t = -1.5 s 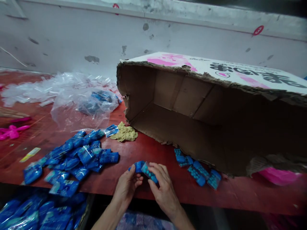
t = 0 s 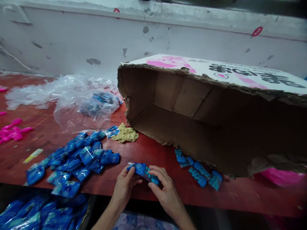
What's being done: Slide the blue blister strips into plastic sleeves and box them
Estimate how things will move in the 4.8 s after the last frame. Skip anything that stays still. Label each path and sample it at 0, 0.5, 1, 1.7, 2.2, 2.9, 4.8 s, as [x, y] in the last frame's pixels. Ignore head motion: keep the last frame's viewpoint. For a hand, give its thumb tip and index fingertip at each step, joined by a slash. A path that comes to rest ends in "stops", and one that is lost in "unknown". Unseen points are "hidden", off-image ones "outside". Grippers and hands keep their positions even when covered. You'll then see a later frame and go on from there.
blue printed plastic sleeve: [138, 169] [138, 170] [136, 169] [145, 179] [143, 175] hidden hidden
blue bead-filled pack: [152, 177] [151, 178] [144, 183] [148, 185] [146, 178] hidden hidden
left hand: [137, 168]/[136, 166] [137, 168]/[135, 167] [140, 171]/[140, 170] [143, 180]/[150, 170] [146, 174]/[151, 174] [82, 150]/[72, 145] unknown
right hand: [153, 183]/[147, 175] [152, 183]/[146, 175] [145, 186]/[141, 177] [150, 193]/[150, 166] [149, 180]/[152, 164] [129, 148]/[125, 145] [114, 126]/[113, 129]

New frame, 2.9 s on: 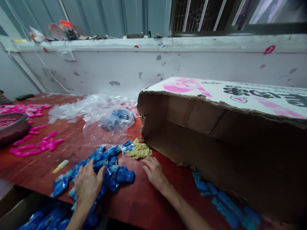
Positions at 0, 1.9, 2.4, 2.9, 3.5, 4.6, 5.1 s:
stack of blue sleeves: hidden [126, 142] [139, 173] [155, 181] [160, 175] [161, 179] [161, 179]
right hand: [144, 166]/[140, 162] [130, 141]/[129, 144] [143, 173]/[141, 170] [156, 178]/[154, 178] [166, 180]/[163, 171] [162, 192]/[161, 193] [167, 193]/[165, 197]

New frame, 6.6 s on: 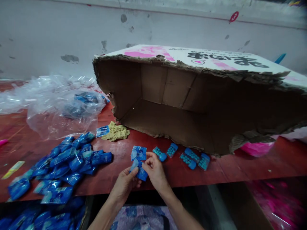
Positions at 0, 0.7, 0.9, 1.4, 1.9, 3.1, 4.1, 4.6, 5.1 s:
blue bead-filled pack: [160, 154] [153, 156] [151, 163] [148, 169] [145, 172] [120, 179] hidden hidden hidden
blue printed plastic sleeve: [140, 171] [136, 166] [135, 164] [136, 166] [133, 167] [118, 174] hidden hidden hidden
pile of sleeved blue packs: [63, 165] [63, 165] [63, 165] [63, 165] [63, 165] [63, 165] [63, 165] [55, 169] [65, 166]
left hand: [140, 169]/[140, 172] [133, 168]/[134, 169] [133, 167]/[133, 168] [133, 167]/[134, 168] [136, 164]/[136, 166] [114, 177]/[118, 173] unknown
right hand: [143, 164]/[144, 155] [155, 159]/[153, 152] [152, 166]/[149, 158] [149, 174]/[144, 165] [145, 176]/[141, 168] [125, 182]/[125, 169] [137, 168]/[134, 159] [145, 154]/[144, 157] [144, 155]/[145, 158]

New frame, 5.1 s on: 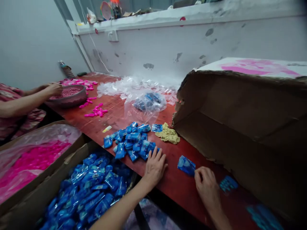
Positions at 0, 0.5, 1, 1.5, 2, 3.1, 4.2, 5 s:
blue bead-filled pack: [228, 184] [228, 184] [228, 184] [228, 184] [228, 184] [228, 184] [201, 184] [199, 187]
blue printed plastic sleeve: hidden [193, 171] [182, 169] [189, 175] [197, 180] [197, 181] [184, 173] [187, 173]
left hand: [164, 164]/[165, 155] [136, 158]/[138, 153] [187, 172]/[185, 172] [193, 175]/[189, 176] [196, 177]/[190, 180] [194, 179]/[190, 183] [179, 171]/[180, 175] [187, 172]/[184, 174]
right hand: [196, 172]/[195, 175] [202, 176]/[201, 177] [192, 177]/[188, 179] [192, 175]/[190, 179] [205, 180]/[202, 186] [197, 184]/[196, 167] [201, 183]/[199, 176] [194, 184]/[193, 178]

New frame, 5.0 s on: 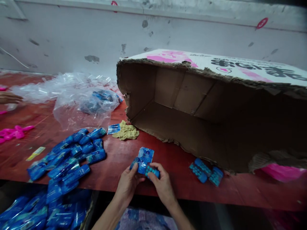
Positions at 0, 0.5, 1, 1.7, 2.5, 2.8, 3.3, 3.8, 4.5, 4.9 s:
blue bead-filled pack: [153, 172] [148, 172] [148, 172] [147, 174] [114, 150] stops
blue printed plastic sleeve: [139, 166] [137, 164] [144, 168] [145, 171] [114, 150] stops
blue printed plastic sleeve: hidden hidden hidden hidden hidden hidden [143, 155] [140, 158] [147, 161] [155, 166]
left hand: [141, 164]/[141, 166] [142, 164]/[143, 165] [147, 169]/[150, 169] [146, 171]/[149, 172] [122, 162]/[119, 157] [139, 162]/[138, 162] [141, 161]/[139, 163] [144, 161]/[142, 164] [151, 163]/[148, 166] [159, 170]/[155, 171]
right hand: [149, 172]/[149, 166] [149, 174]/[146, 164] [148, 178]/[150, 161] [148, 185]/[148, 162] [153, 158]/[151, 159] [153, 157]/[151, 159] [150, 157]/[150, 157] [148, 162]/[148, 161] [152, 164]/[149, 165] [158, 169]/[157, 172]

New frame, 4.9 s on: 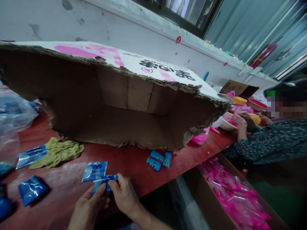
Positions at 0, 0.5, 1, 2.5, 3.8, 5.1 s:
blue printed plastic sleeve: [106, 183] [102, 188] [91, 193] [85, 194] [82, 196] [79, 195]
blue bead-filled pack: [153, 163] [142, 165] [118, 169] [114, 177] [104, 193] [102, 190]
blue bead-filled pack: [157, 156] [146, 157] [122, 156] stops
blue bead-filled pack: [167, 160] [155, 157] [134, 158] [133, 162] stops
left hand: [110, 185]/[107, 188] [104, 189]/[101, 198] [87, 193]/[88, 201] [82, 193]/[84, 200] [80, 192]/[83, 198] [75, 193]/[77, 196]
right hand: [110, 183]/[109, 188] [149, 162]/[152, 156] [116, 173]/[116, 167] [112, 181]/[109, 172] [103, 199]/[96, 190] [99, 199]/[91, 196]

